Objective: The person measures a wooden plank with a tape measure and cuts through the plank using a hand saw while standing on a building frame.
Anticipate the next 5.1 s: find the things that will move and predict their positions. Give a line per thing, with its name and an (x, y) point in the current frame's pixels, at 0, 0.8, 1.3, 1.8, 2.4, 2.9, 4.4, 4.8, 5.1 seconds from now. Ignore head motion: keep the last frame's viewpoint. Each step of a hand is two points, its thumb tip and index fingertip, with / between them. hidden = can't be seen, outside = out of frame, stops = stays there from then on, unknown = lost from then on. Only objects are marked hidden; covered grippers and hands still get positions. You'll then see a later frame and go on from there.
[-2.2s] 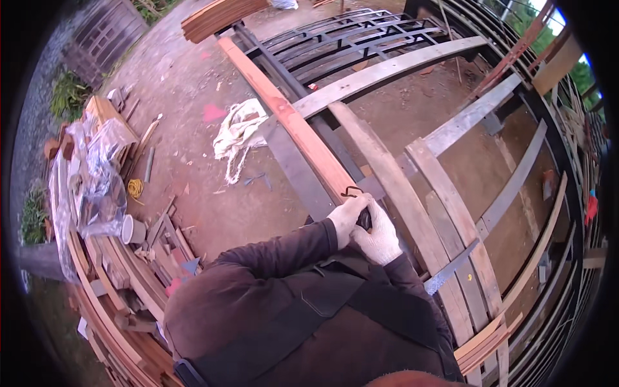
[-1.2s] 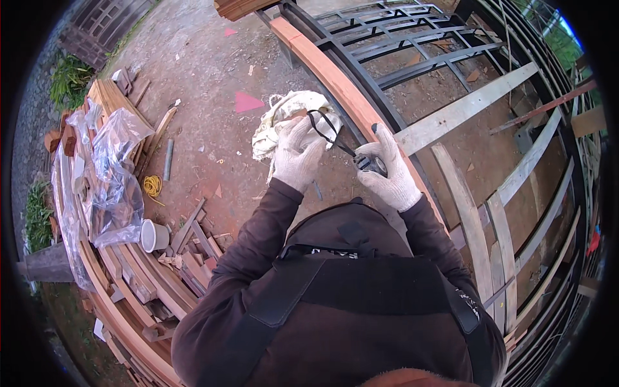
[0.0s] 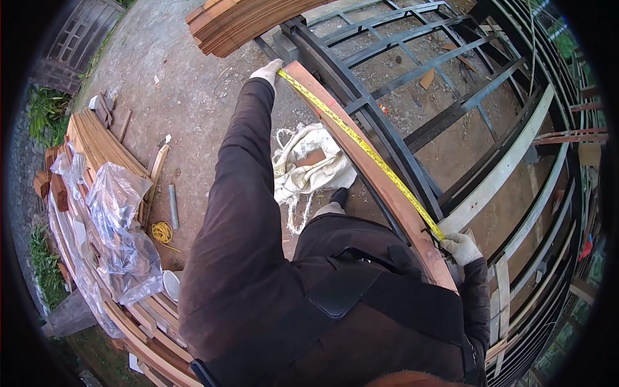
tape measure with yellow blade: (446, 245) (430, 241) (439, 259) (457, 301) (465, 344) (467, 335) (463, 337) (465, 333) (469, 335)
left hand: (280, 67)/(278, 67) (315, 82)/(312, 94) (320, 81)/(306, 84) (434, 256)/(441, 248) (423, 252)/(426, 245) (433, 241)/(432, 237) (438, 252)/(436, 245) (455, 285)/(455, 280) (459, 291)/(459, 286)
right hand: (441, 240)/(438, 238) (427, 242)/(427, 241) (435, 254)/(437, 254) (452, 300)/(454, 299) (461, 342)/(462, 339) (463, 333)/(464, 333) stops

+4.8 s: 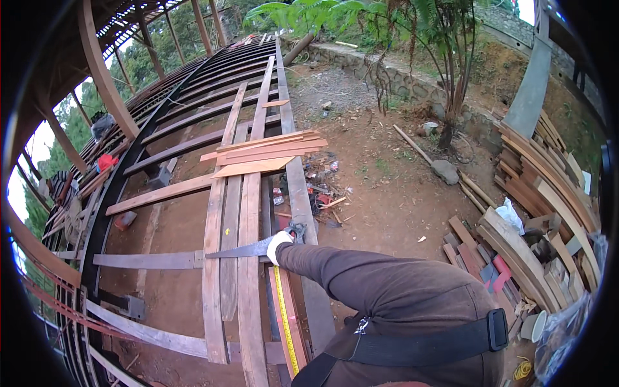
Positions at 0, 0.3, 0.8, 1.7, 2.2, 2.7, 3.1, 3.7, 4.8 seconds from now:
tape measure with yellow blade: (276, 259) (269, 257) (294, 244) (276, 257) stops
left hand: (285, 361)/(283, 362) (279, 348)/(278, 348) outside outside outside outside outside outside outside
right hand: (279, 256)/(278, 254) (277, 257)/(278, 255) (299, 246)/(298, 244) (275, 259)/(276, 255) (273, 260)/(276, 256) (273, 258)/(276, 255) (274, 260)/(276, 257) stops

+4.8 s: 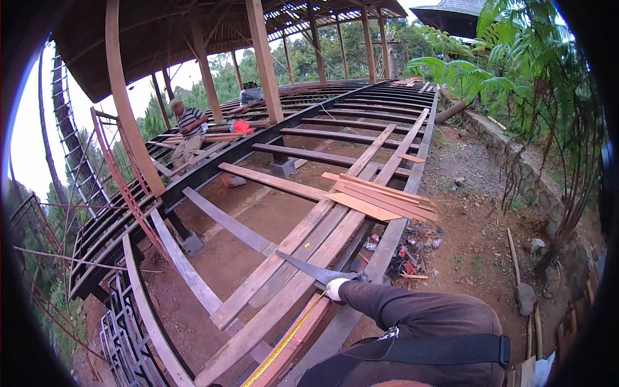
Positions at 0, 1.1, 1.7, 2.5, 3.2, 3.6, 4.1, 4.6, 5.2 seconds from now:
right hand: (328, 294)/(330, 295) (327, 290)/(332, 284) (328, 291)/(334, 288) (329, 288)/(334, 280) (329, 289)/(336, 282) stops

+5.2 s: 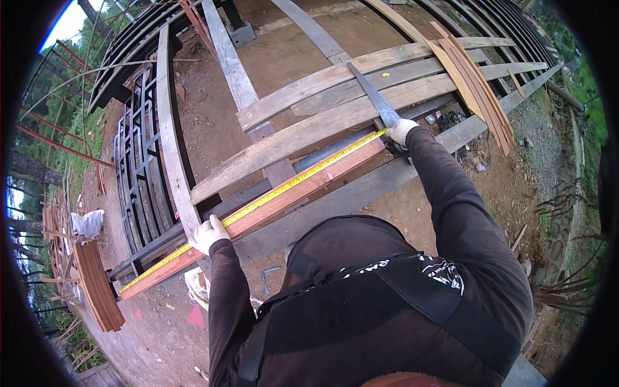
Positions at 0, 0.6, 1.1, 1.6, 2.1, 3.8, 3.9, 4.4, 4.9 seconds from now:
tape measure with yellow blade: (393, 133) (391, 131) (394, 130) (405, 121) (402, 120) (388, 133) (388, 134) (383, 133) (389, 132)
left hand: (213, 216)/(212, 224) (213, 217)/(213, 225) (219, 212)/(217, 216) (237, 225)/(221, 221) (241, 225)/(223, 221) (207, 256)/(189, 245) (210, 256)/(191, 245) (206, 259)/(188, 245) (199, 262)/(183, 249)
right hand: (384, 133)/(393, 132) (385, 132)/(393, 134) (396, 126)/(402, 130) (398, 122)/(404, 128) (395, 121)/(401, 127) (396, 119)/(402, 126) (396, 119)/(401, 127) (397, 126)/(402, 126) (383, 133)/(392, 132)

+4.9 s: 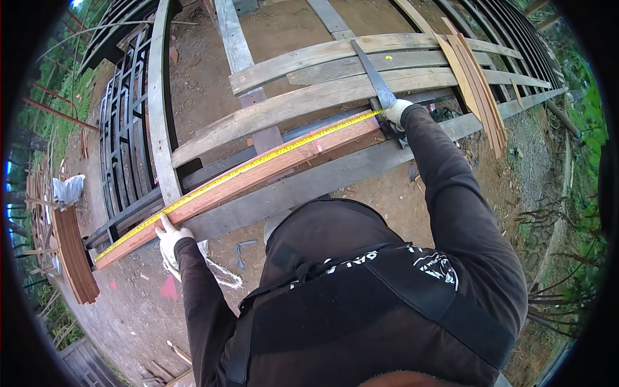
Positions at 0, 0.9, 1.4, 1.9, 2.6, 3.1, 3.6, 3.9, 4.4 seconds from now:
tape measure with yellow blade: (387, 114) (386, 114) (386, 114) (385, 114) (385, 114) (386, 111) (386, 116) (399, 103) (409, 107)
long reddish wooden plank: (237, 184) (237, 184) (237, 184) (237, 184) (237, 184) (237, 184) (237, 184) (237, 184) (225, 189)
left hand: (176, 229)/(160, 214) (177, 230)/(161, 215) (179, 231)/(162, 213) (178, 230)/(162, 214) (179, 230)/(162, 214) (180, 229)/(161, 215) (187, 218)/(168, 209) (177, 220)/(165, 216) (157, 222)/(151, 216)
right hand: (380, 114)/(388, 115) (378, 115)/(387, 114) (380, 116)/(389, 115) (378, 115)/(387, 114) (378, 117)/(387, 115) (379, 114)/(388, 113) (393, 104)/(398, 110) (394, 104)/(399, 108) (402, 106)/(409, 111)

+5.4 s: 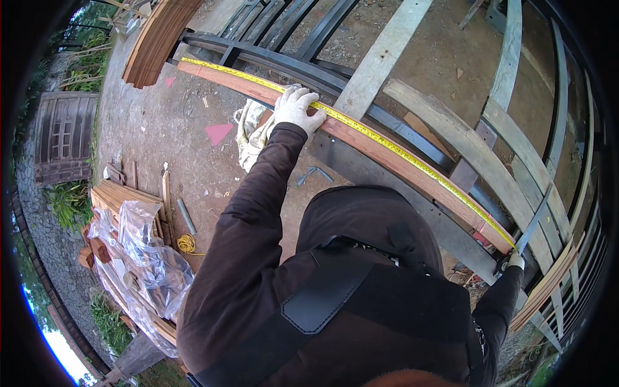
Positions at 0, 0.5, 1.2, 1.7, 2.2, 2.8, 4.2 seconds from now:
tape measure with yellow blade: (515, 254) (516, 267) (514, 185) (513, 195) stops
long reddish wooden plank: (356, 137) (359, 136) (349, 130) (349, 136) (366, 152) (352, 137) (368, 106)
hand saw: (530, 229) (530, 229) (530, 229) (530, 229) (520, 240) (517, 254) (320, 151)
left hand: (319, 111)/(316, 98) (323, 112)/(304, 82) (317, 113)/(306, 87) (313, 108)/(305, 85) (303, 107)/(299, 90) (320, 114)/(315, 99) (337, 110)/(332, 93)
right hand: (515, 248)/(512, 254) (526, 254)/(526, 253) (508, 179)/(513, 169) (512, 188)/(525, 181) (494, 262)/(510, 262) (503, 270)/(510, 271) (296, 186)/(316, 185)

